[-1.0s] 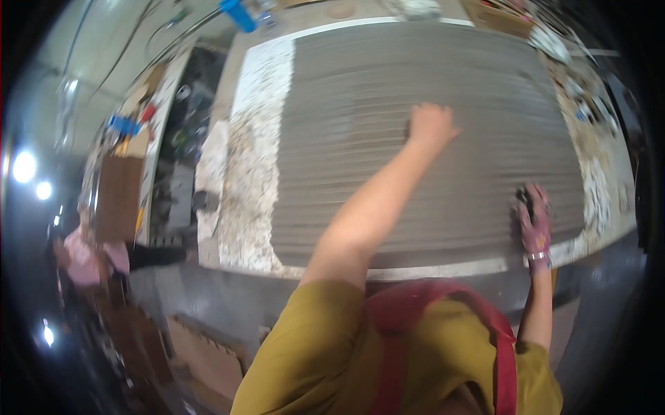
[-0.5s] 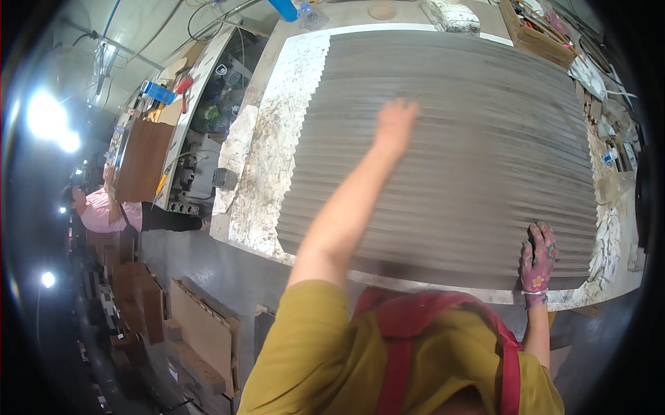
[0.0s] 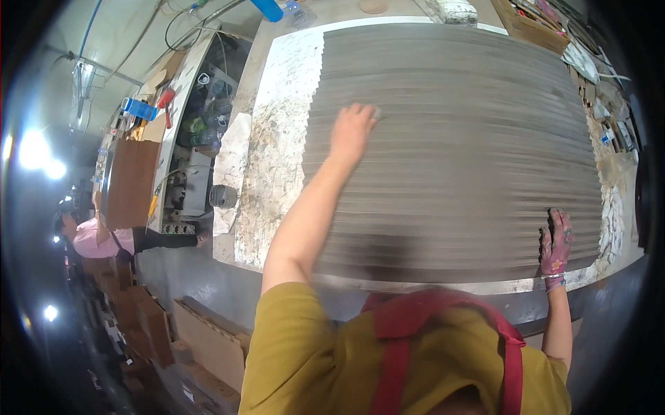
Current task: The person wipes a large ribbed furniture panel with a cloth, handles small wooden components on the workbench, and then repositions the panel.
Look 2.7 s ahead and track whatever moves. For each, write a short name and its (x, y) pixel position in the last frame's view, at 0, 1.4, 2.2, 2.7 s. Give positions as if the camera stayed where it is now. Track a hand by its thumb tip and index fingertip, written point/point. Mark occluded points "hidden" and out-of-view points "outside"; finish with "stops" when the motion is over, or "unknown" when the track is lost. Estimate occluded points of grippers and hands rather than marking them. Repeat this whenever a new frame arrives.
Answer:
small gray wiping cloth: (371, 114) (364, 153) (421, 150) (380, 175)
left hand: (365, 123)/(363, 112) (364, 166)/(365, 153) (416, 164)/(412, 149) (359, 179)/(354, 164)

